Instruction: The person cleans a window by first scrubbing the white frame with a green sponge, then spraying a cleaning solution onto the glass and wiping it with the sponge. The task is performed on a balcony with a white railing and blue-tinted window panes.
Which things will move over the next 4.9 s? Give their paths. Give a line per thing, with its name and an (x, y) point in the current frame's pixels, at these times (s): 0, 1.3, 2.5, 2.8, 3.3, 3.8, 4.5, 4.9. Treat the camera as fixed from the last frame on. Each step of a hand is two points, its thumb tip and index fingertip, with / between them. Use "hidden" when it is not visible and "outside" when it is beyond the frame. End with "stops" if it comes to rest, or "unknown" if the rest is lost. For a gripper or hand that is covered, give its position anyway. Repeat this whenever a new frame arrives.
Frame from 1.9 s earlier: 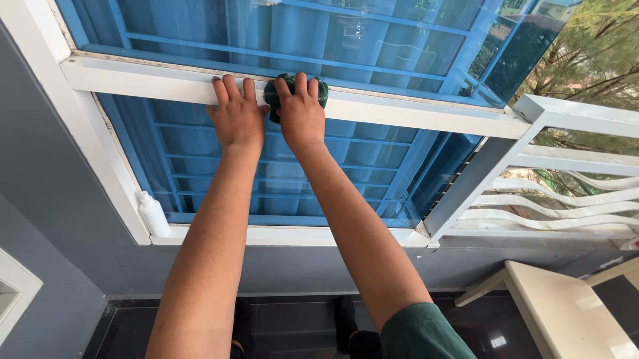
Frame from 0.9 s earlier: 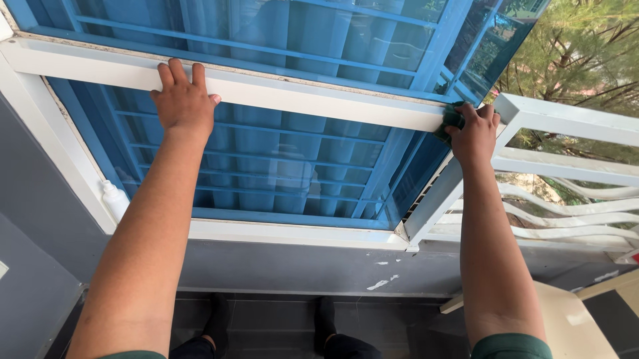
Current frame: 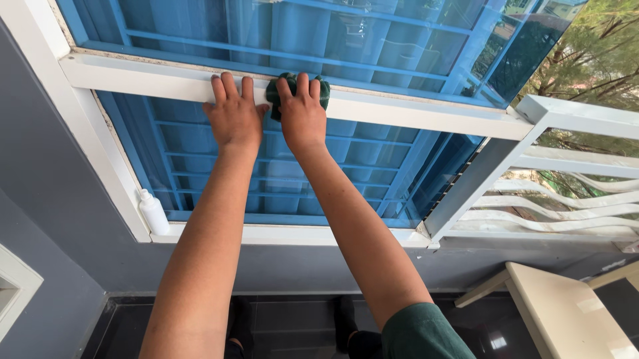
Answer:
dark green cleaning cloth: (297, 96) (438, 127) (420, 117) (493, 127) (397, 116) (282, 102) (483, 131) (468, 130)
left hand: (267, 107)/(245, 86) (268, 115)/(247, 90) (264, 111)/(241, 87) (263, 112)/(240, 88) (264, 116)/(240, 92) (253, 115)/(235, 91) (264, 117)/(239, 92) (266, 119)/(240, 98)
right hand: (284, 107)/(282, 82) (422, 133)/(431, 111) (406, 127)/(417, 104) (476, 135)/(490, 116) (378, 132)/(388, 106) (278, 118)/(268, 89) (475, 139)/(484, 119) (452, 139)/(460, 120)

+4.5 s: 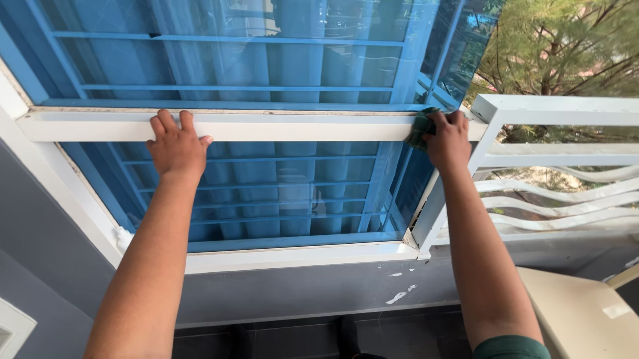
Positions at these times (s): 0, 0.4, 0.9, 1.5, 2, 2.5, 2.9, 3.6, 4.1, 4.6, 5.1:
dark green cleaning cloth: (431, 128) (415, 128) (239, 125) (302, 124) (442, 129) (356, 128) (223, 125) (326, 132) (440, 128) (286, 127) (230, 128)
right hand: (425, 137)/(430, 115) (402, 139)/(406, 120) (230, 136)/(223, 117) (297, 139)/(295, 113) (430, 141)/(436, 117) (344, 145)/(346, 116) (217, 139)/(208, 115) (325, 143)/(317, 119) (428, 139)/(429, 116) (280, 139)/(273, 114) (230, 140)/(213, 117)

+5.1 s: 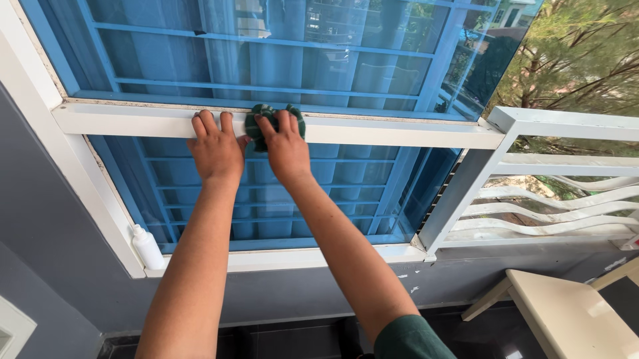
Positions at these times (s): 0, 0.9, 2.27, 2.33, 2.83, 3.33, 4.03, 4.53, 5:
dark green cleaning cloth: (274, 126) (464, 136) (387, 129) (416, 129) (387, 159) (399, 158) (359, 153) (354, 157) (418, 67)
small white spray bottle: (147, 247) (147, 247) (147, 247) (147, 247) (147, 247) (147, 247) (148, 242) (188, 156) (280, 64)
left hand: (247, 139)/(225, 119) (252, 141)/(224, 120) (251, 138)/(227, 116) (250, 139)/(227, 117) (247, 142)/(223, 119) (164, 176)/(145, 161) (148, 234)/(133, 238) (166, 147)/(152, 134) (289, 52)/(268, 36)
right hand: (272, 138)/(258, 114) (454, 147)/(456, 126) (386, 138)/(387, 120) (416, 139)/(418, 122) (379, 159)/(399, 151) (395, 157)/(405, 152) (358, 160)/(363, 144) (363, 163)/(362, 143) (414, 75)/(434, 53)

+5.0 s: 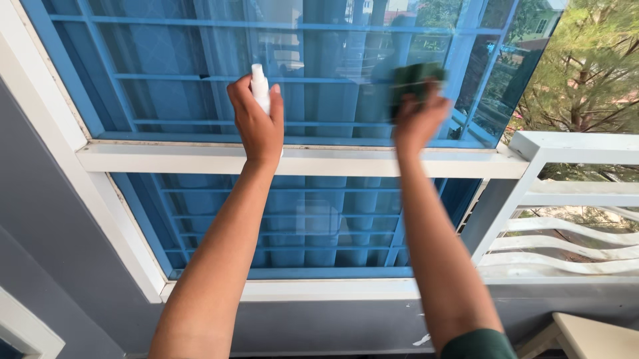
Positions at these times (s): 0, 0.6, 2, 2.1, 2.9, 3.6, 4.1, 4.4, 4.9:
dark green cleaning cloth: (416, 90) (479, 93) (412, 54) (390, 54) (367, 112) (458, 130) (462, 128) (460, 131) (457, 93)
small white spray bottle: (262, 100) (257, 93) (264, 96) (263, 93) (271, 98) outside (435, 54) (395, 112) (273, 102)
left hand: (276, 86)/(254, 74) (277, 87)/(246, 60) (275, 98)/(256, 62) (275, 97)/(256, 60) (281, 101)/(261, 63) (401, 1)/outside (432, 64)/(444, 11) (394, 123)/(406, 84) (287, 107)/(275, 66)
right hand: (413, 98)/(432, 75) (465, 98)/(486, 77) (418, 67)/(430, 57) (385, 79)/(402, 57) (382, 123)/(380, 104) (454, 134)/(470, 125) (459, 132)/(475, 123) (456, 133)/(472, 124) (442, 100)/(468, 88)

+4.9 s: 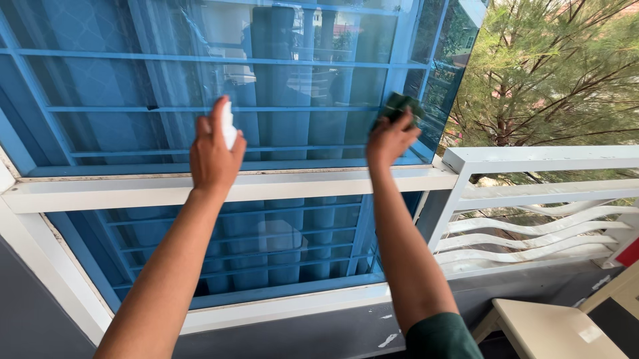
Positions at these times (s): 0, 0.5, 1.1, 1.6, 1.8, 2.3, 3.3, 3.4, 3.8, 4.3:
dark green cleaning cloth: (398, 114) (413, 135) (361, 121) (349, 37) (320, 91) (432, 19) outside outside outside (465, 22)
small white spray bottle: (227, 133) (190, 126) (190, 126) (186, 126) (189, 128) stops
left hand: (241, 134)/(226, 96) (208, 123)/(175, 95) (206, 122)/(174, 94) (202, 121)/(169, 92) (204, 122)/(172, 94) stops
right hand: (386, 120)/(407, 109) (413, 134)/(420, 125) (363, 130)/(367, 113) (342, 59)/(356, 31) (321, 109)/(319, 79) (425, 27)/(443, 4) (380, 4)/outside outside outside (455, 28)/(479, 6)

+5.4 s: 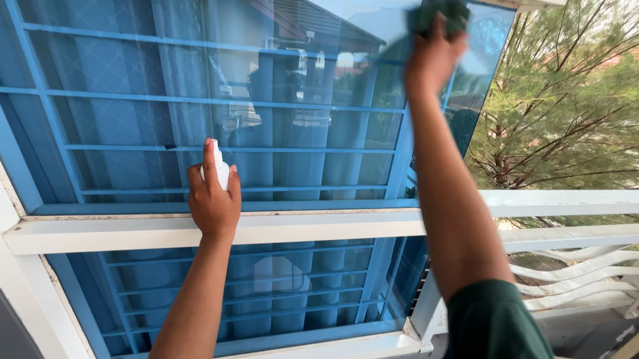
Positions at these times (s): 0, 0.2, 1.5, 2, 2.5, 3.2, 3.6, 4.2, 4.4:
dark green cleaning cloth: (437, 22) (314, 11) (313, 101) (335, 92) (319, 75) (291, 44) (296, 44) (304, 44) (320, 48)
right hand: (421, 42)/(438, 18) (323, 30)/outside (306, 127)/(304, 95) (340, 112)/(339, 81) (344, 40)/(342, 40) (312, 60)/(301, 30) unknown

